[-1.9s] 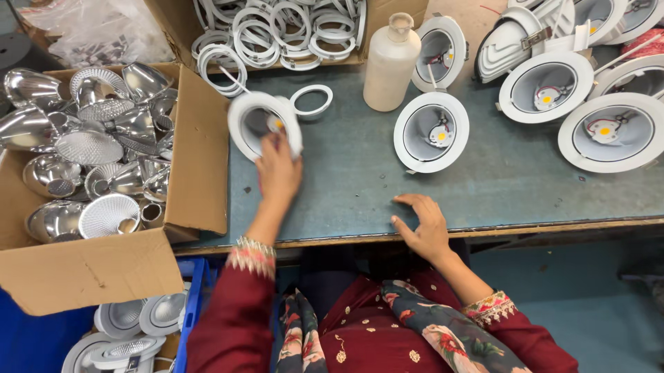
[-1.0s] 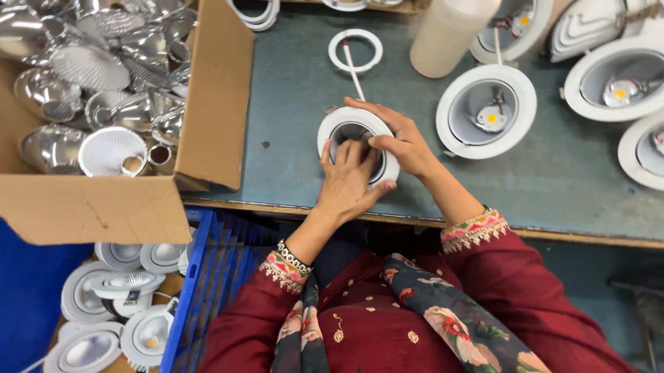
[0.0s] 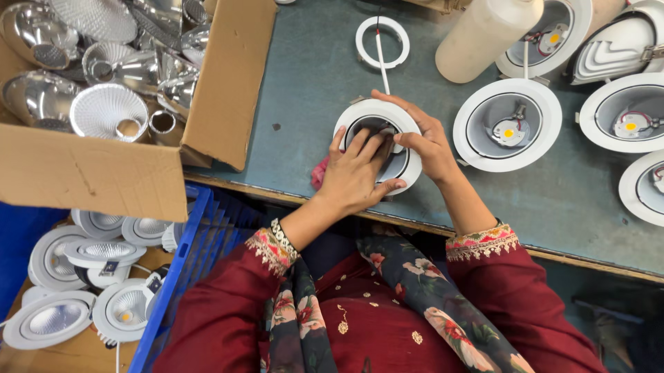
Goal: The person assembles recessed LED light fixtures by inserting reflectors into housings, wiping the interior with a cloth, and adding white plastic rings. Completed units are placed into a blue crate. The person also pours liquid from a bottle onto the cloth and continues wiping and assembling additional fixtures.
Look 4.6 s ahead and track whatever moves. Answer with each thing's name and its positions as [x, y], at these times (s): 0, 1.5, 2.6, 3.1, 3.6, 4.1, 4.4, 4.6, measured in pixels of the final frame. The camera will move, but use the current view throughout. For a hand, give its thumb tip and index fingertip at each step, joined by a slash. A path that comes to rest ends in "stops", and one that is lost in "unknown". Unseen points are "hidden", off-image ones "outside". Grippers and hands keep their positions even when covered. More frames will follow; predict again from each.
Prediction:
white LED downlight housing: [378, 146] [378, 148] [379, 147] [378, 145] [389, 146] [398, 146] [382, 144] [390, 145]
pink cloth: [320, 174] [330, 174] [323, 172] [325, 168] [336, 104] [310, 109] stops
silver faceted reflector cup: [109, 114] [109, 114] [109, 114] [109, 114] [109, 114] [109, 114] [109, 99] [113, 100]
left hand: [404, 183]/[388, 139] [406, 172]/[401, 145] [404, 170]/[392, 138] [411, 165]/[394, 139] [340, 119]/[314, 80] [144, 100]/[87, 63] [140, 123]/[88, 87] [128, 117]/[93, 78]
right hand: [402, 142]/[379, 98] [402, 143]/[380, 100] [404, 140]/[381, 99] [404, 141]/[382, 99] [414, 138]/[404, 98] [439, 153]/[439, 114] [425, 167]/[439, 121] [402, 177]/[429, 114]

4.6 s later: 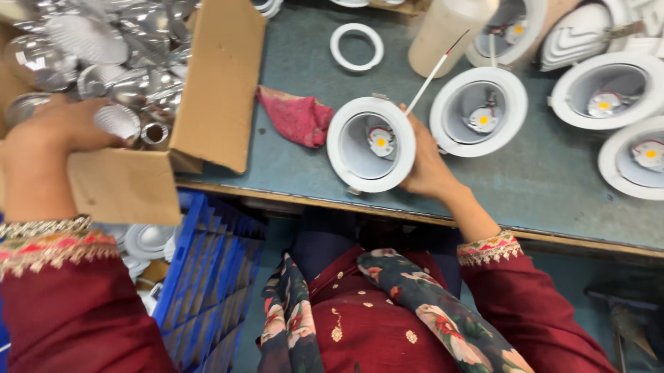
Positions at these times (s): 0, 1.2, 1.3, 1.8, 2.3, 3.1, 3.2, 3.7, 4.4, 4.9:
white LED downlight housing: [371, 144] [352, 161] [355, 158] [363, 154] [359, 157] [355, 155] [353, 155] [362, 151] [351, 155] [352, 156]
silver faceted reflector cup: [114, 123] [311, 151] [326, 157] [322, 159] [42, 86] [116, 129] stops
silver faceted reflector cup: [129, 86] [129, 86] [129, 86] [129, 86] [129, 86] [151, 83] [130, 79] [298, 101] [299, 113] [301, 111]
left hand: [129, 140]/[97, 107] [312, 182]/[308, 116] [333, 187]/[326, 125] [335, 191]/[328, 169] [105, 105]/[12, 58] [145, 96]/[145, 63] [133, 103]/[119, 57] [304, 131]/[275, 102] [296, 134]/[292, 96] [303, 133]/[294, 105]
right hand: [386, 173]/[404, 112] [367, 190]/[388, 141] [366, 190]/[389, 140] [364, 193]/[394, 143] [360, 194]/[392, 144] [358, 193]/[389, 143] [359, 193]/[390, 143] [366, 189]/[397, 139] [362, 196]/[386, 143] [365, 210]/[383, 134]

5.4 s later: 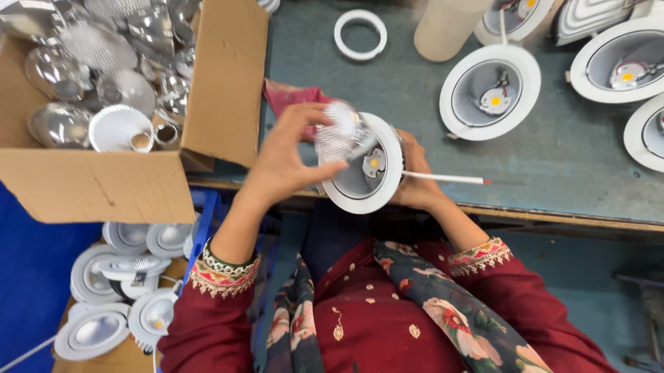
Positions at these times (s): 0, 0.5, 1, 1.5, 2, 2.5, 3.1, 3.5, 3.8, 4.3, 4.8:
white LED downlight housing: [363, 164] [408, 162] [406, 157] [401, 160] [403, 160] [406, 160] [405, 165] [400, 155] [389, 130] [354, 70] [356, 86]
silver faceted reflector cup: [343, 135] [395, 159] [403, 156] [404, 157] [408, 156] [412, 152] [409, 155] [397, 150] [384, 127] [338, 62] [342, 66]
left hand: [339, 164]/[325, 119] [383, 192]/[396, 152] [394, 191]/[404, 148] [411, 189]/[397, 146] [410, 193]/[409, 147] [407, 194]/[415, 153] [401, 199]/[411, 161] [391, 188]/[404, 156] [310, 139]/[316, 125] [122, 55]/[70, 20] [148, 56]/[65, 2]
right hand: [370, 191]/[391, 128] [398, 199]/[411, 158] [397, 196]/[409, 145] [396, 189]/[402, 145] [399, 187]/[403, 146] [399, 197]/[404, 150] [401, 202]/[408, 158] [390, 193]/[405, 155] [380, 170]/[424, 120] [364, 111]/[403, 59] [580, 175]/[591, 167]

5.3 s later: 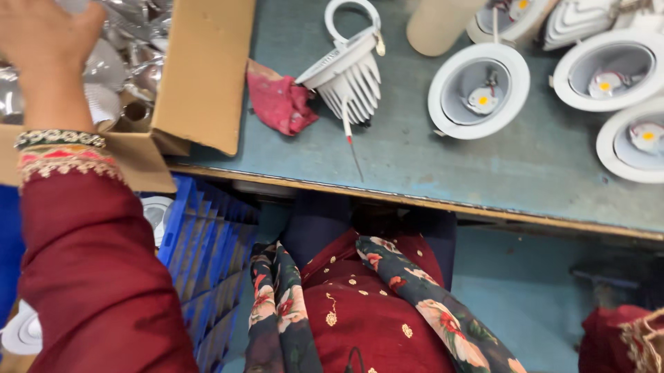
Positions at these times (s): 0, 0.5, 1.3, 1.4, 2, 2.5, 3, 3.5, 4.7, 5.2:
white LED downlight housing: [478, 91] [478, 91] [489, 106] [474, 118] [459, 171] [465, 183] [466, 189] [463, 190] [458, 190] [443, 181]
silver faceted reflector cup: hidden hidden [212, 194] [260, 197] [438, 174] [475, 176] [484, 186] [488, 190] [467, 188] [432, 178]

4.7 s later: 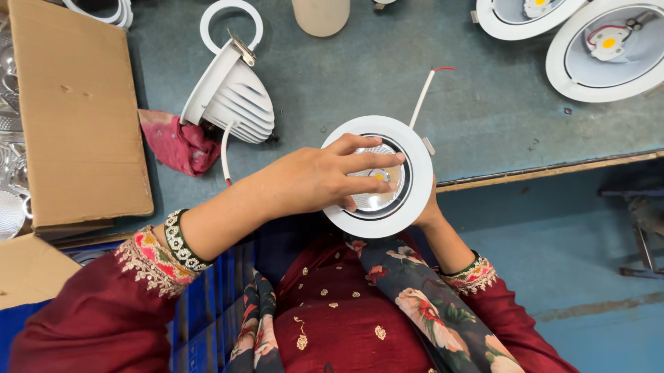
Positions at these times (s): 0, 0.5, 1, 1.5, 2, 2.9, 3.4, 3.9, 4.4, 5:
white LED downlight housing: [377, 176] [360, 176] [363, 178] [356, 162] [358, 165] [403, 136] [394, 172] [388, 177] [400, 172] [396, 174]
silver faceted reflector cup: [375, 177] [347, 172] [350, 175] [348, 160] [350, 163] [401, 134] [387, 170] [383, 174] [389, 168] [387, 169]
white plastic ring: [231, 27] [231, 27] [231, 27] [231, 27] outside [306, 158] [349, 168] [390, 181] [400, 172] [396, 170]
left hand: [353, 206]/[391, 190] [337, 204]/[358, 181] [338, 201]/[366, 189] [221, 13]/outside [196, 25]/[188, 15] [316, 195]/[308, 180] [327, 218]/[339, 202] [361, 226]/[377, 211] [386, 239]/[412, 136] [388, 230]/[404, 123]
right hand: [379, 208]/[390, 151] [375, 201]/[378, 139] [380, 205]/[381, 136] [367, 199]/[387, 136] [367, 202]/[387, 138] [384, 169]/[414, 135] [413, 178]/[387, 135] [391, 183]/[363, 151] [397, 162]/[368, 135] [396, 147]/[371, 127]

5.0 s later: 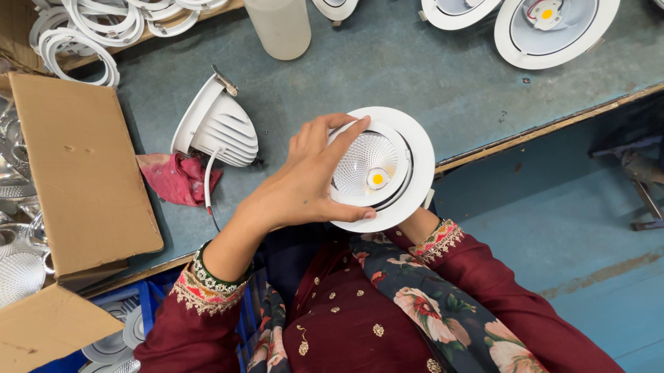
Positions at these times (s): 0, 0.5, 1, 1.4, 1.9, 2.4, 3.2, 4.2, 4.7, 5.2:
white LED downlight housing: [378, 169] [381, 167] [369, 166] [349, 161] [355, 140] [350, 140] [354, 135] [354, 142] [368, 89] [342, 83]
silver faceted reflector cup: [368, 166] [370, 163] [352, 163] [341, 163] [350, 139] [349, 138] [353, 129] [349, 142] [366, 90] [338, 85]
white plastic ring: [366, 164] [369, 159] [346, 161] [338, 165] [348, 139] [348, 137] [353, 130] [350, 143] [366, 90] [340, 84]
left hand: [369, 220]/[364, 121] [378, 224]/[377, 114] [371, 230]/[353, 107] [355, 227]/[347, 121] [366, 206]/[355, 101] [373, 177]/[365, 108] [379, 144]/[365, 57] [358, 131]/[346, 75] [122, 217]/[102, 193] [25, 156]/outside
right hand: [372, 144]/[347, 131] [377, 141]/[351, 127] [374, 139]/[339, 129] [361, 130]/[321, 121] [395, 106]/[357, 101] [386, 94]/[357, 95] [397, 85]/[354, 92] [377, 110]/[362, 91] [389, 74]/[393, 50] [338, 135]/[358, 97]

